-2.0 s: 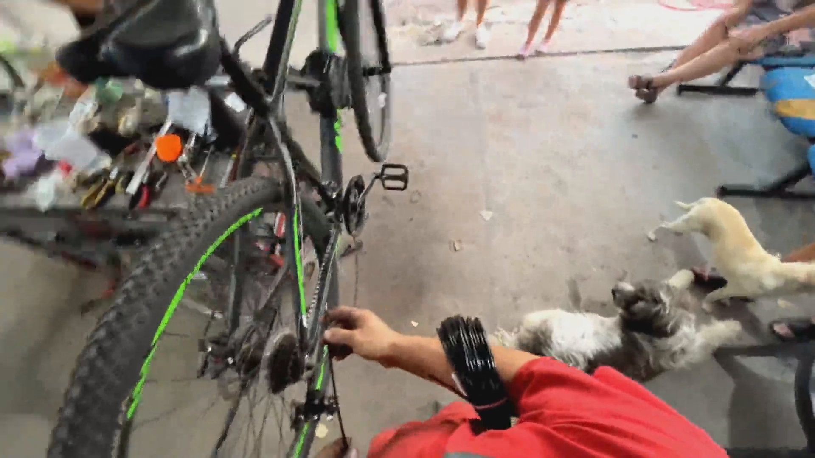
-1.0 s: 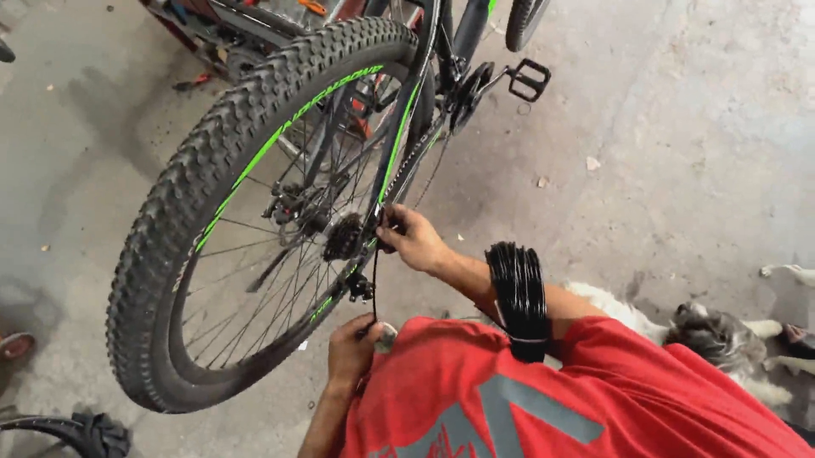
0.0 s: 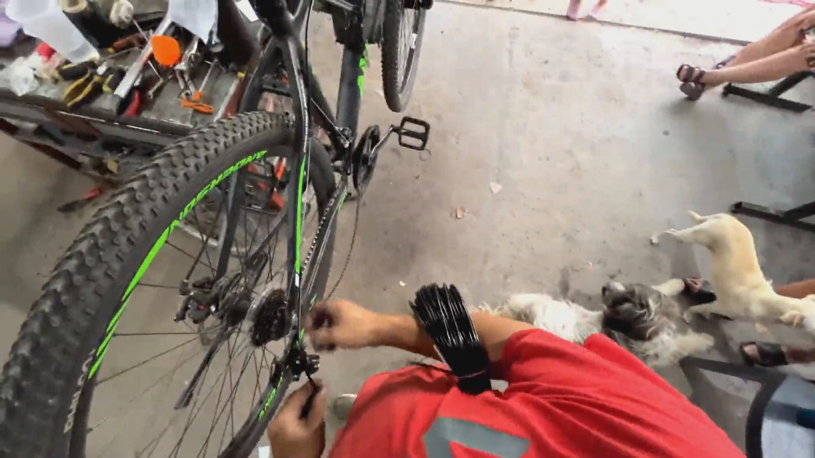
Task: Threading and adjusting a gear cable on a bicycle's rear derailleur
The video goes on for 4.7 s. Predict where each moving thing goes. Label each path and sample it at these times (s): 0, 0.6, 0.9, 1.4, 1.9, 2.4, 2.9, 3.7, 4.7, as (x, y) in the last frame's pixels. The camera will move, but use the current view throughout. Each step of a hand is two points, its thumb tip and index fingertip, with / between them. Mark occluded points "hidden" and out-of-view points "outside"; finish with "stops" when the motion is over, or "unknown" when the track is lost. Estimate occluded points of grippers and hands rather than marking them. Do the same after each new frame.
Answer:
short black cable housing: (308, 378) (319, 362) (315, 361) (306, 334) (312, 328) (305, 321) (296, 340) (312, 320) hidden
left hand: (324, 389)/(320, 381) (328, 374)/(320, 368) (270, 365)/(274, 352) (275, 393)/(278, 381) (280, 396)/(286, 379) (287, 403)/(290, 388) (270, 392)/(271, 373) (273, 363)/(277, 342) (293, 384)/(296, 371)
right hand: (305, 341)/(308, 334) (336, 373)/(320, 365) (332, 371)/(322, 366) (300, 368)/(298, 360) (293, 374)/(292, 366) (291, 374)/(292, 364) (285, 371)/(299, 368) (320, 362)/(327, 356) (314, 362)/(318, 355)

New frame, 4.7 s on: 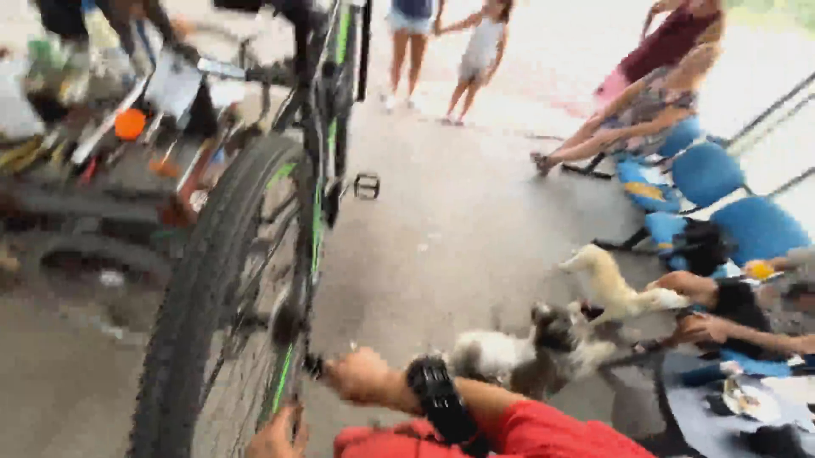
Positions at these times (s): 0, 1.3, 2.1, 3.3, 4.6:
left hand: (301, 414)/(302, 399) (317, 395)/(315, 362) (319, 391)/(316, 361) (314, 392)/(309, 376) (302, 360)/(297, 358)

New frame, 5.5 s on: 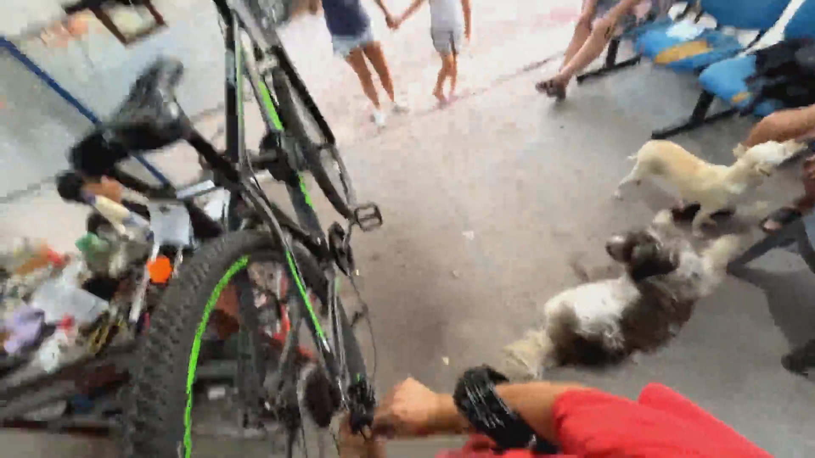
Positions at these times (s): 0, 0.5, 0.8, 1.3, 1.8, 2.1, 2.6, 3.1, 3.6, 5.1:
left hand: (356, 412)/(348, 397) (370, 430)/(367, 426) (377, 421)/(380, 423) (384, 403)/(367, 388) (377, 398)/(373, 391) (371, 401)/(376, 406) (364, 400)/(372, 407) (358, 380)/(366, 380) (366, 392)/(376, 401) outside

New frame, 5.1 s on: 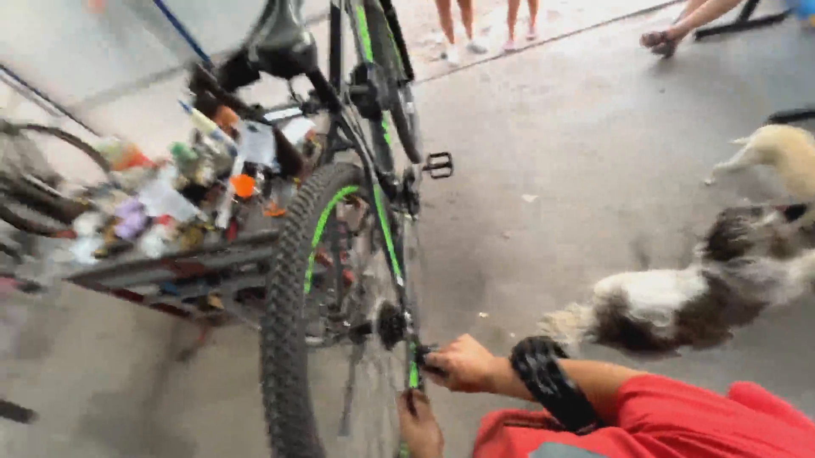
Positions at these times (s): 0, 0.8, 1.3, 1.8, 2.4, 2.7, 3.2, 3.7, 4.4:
short black cable housing: hidden (441, 363) (452, 368) (459, 380) (477, 310) (494, 303) (536, 330) (561, 377) (684, 375)
left hand: (417, 399)/(419, 396) (411, 364)/(411, 370) (438, 346)/(427, 347) (435, 340)/(433, 345) (483, 336)/(477, 341) (460, 325)/(451, 324) (406, 319)/(398, 313) (404, 312)/(399, 317) (392, 316)/(388, 314)
right hand: (428, 379)/(434, 373) (461, 400)/(467, 411) (471, 395)/(475, 397) (481, 395)/(476, 392) (481, 330)/(464, 332) (490, 305)/(479, 318) (524, 322)/(516, 332) (554, 371)/(540, 378) (679, 373)/(658, 377)

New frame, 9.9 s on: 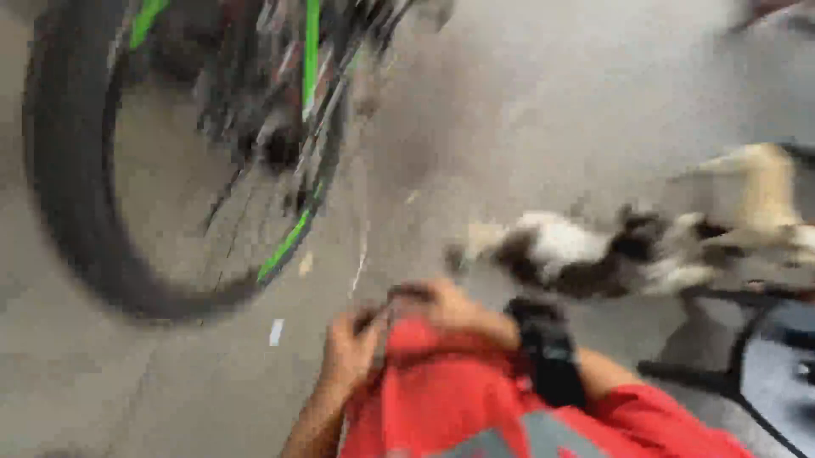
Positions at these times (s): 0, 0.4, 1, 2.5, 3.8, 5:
short black cable housing: hidden (398, 299) (337, 336) (406, 314) (355, 346) (489, 375)
thin silver gear cable: (362, 254) (351, 227) (322, 229) (371, 191) (364, 217) (406, 243)
left hand: (382, 312)/(384, 306) (360, 313)/(351, 306) (319, 334)/(308, 326) (381, 310)/(373, 301) (338, 343)/(336, 338) (416, 364)/(411, 337)
right hand: (396, 299)/(389, 292) (388, 317)/(387, 321) (334, 348)/(342, 358) (397, 322)/(400, 319) (342, 343)/(346, 358) (471, 374)/(458, 357)

